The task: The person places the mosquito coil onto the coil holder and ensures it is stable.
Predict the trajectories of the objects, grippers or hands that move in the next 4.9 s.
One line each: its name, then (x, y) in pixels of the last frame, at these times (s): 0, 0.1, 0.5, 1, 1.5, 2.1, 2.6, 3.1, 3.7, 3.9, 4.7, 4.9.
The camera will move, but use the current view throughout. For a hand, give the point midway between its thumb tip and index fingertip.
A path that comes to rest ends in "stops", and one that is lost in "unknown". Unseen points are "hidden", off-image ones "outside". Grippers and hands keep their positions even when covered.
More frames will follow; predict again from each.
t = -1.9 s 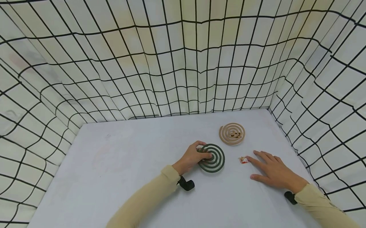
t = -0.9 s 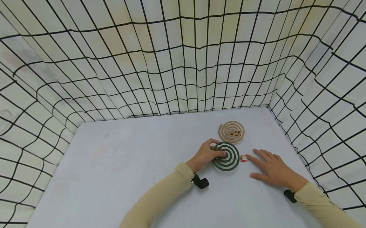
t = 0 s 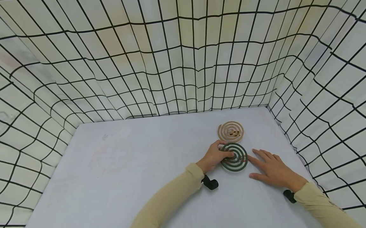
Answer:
dark green mosquito coil: (234, 157) (235, 157) (238, 158) (240, 158) stops

